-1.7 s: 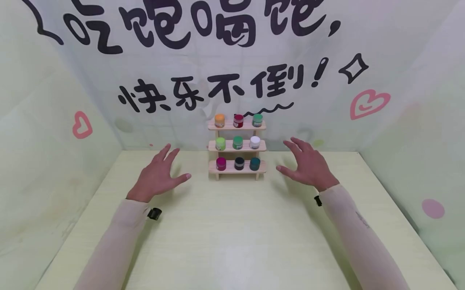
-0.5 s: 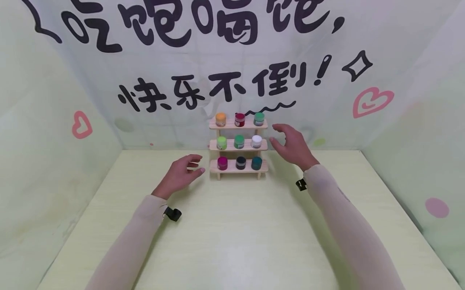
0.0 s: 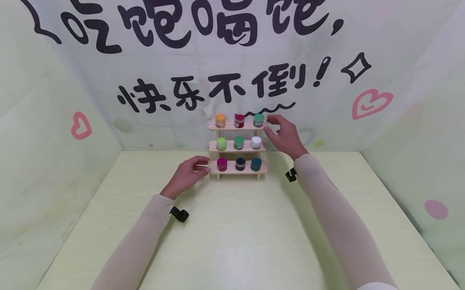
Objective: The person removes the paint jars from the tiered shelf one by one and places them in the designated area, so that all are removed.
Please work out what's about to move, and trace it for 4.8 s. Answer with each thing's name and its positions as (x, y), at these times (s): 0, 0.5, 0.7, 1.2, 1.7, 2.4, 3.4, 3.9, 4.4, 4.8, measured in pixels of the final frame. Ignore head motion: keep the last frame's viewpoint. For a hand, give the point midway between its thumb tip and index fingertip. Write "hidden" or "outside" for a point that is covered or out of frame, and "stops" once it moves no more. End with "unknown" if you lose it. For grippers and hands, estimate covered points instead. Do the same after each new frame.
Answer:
green paint jar: (259, 120) (259, 120) (258, 120) (260, 121) (264, 128) (260, 151) (236, 181) (223, 193) (221, 199) (220, 200)
right hand: (267, 122) (262, 118) (260, 118) (260, 119) (265, 126) (259, 150) (234, 182) (221, 194) (220, 200) (219, 202)

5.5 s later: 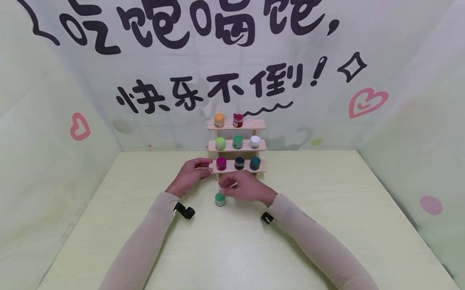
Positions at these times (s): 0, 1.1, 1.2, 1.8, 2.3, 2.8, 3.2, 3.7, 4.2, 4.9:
dark red paint jar: (238, 121) (238, 121) (238, 121) (238, 121) (238, 121) (238, 119) (239, 120) (241, 130) (240, 143) (241, 167)
right hand: (220, 190) (232, 157) (233, 153) (242, 128) (243, 117) (237, 115) (238, 117) (241, 127) (240, 141) (240, 167)

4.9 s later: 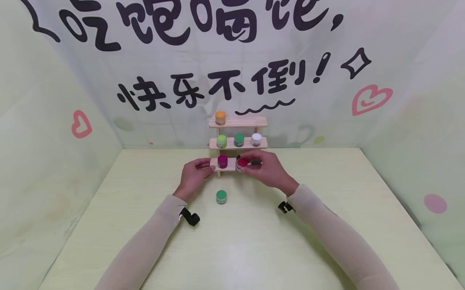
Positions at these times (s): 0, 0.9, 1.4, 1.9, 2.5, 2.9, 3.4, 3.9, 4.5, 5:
dark red paint jar: (242, 165) (240, 186) (239, 193) stops
right hand: (241, 165) (238, 187) (237, 195) (238, 197) (238, 188) (236, 176) (234, 153) (230, 132) (225, 115) (219, 114)

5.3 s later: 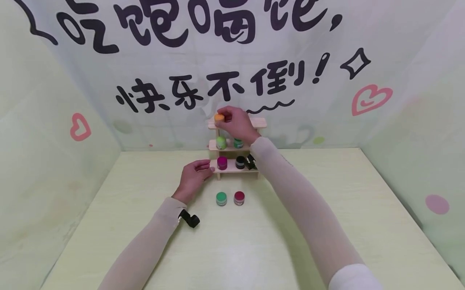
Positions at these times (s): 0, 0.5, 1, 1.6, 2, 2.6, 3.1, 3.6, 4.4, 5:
orange paint jar: (219, 120) (224, 125) (230, 137) (242, 156) (248, 167) (254, 180) (257, 191) (257, 197) stops
right hand: (217, 117) (222, 122) (227, 135) (240, 155) (246, 168) (251, 182) (255, 192) (257, 199) (253, 189) (252, 173)

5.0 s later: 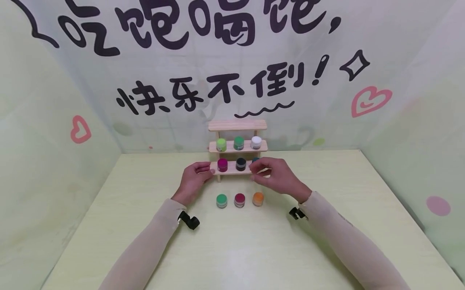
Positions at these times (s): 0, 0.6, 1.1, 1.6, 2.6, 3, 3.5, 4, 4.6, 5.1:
white paint jar: (256, 143) (256, 143) (256, 143) (256, 140) (257, 144) (256, 148) (251, 159) (242, 174) (234, 193) (227, 206)
right hand: (252, 175) (255, 155) (258, 141) (258, 137) (257, 141) (256, 146) (250, 159) (241, 174) (231, 193) (224, 208)

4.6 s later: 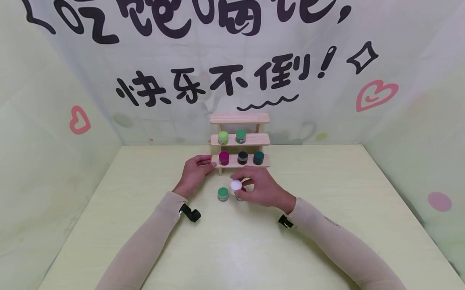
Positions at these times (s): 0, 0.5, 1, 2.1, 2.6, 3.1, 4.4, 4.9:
white paint jar: (236, 188) (229, 201) (224, 209) stops
right hand: (233, 187) (226, 203) (221, 213) (224, 204) (225, 187) (232, 162) (241, 134) (241, 136)

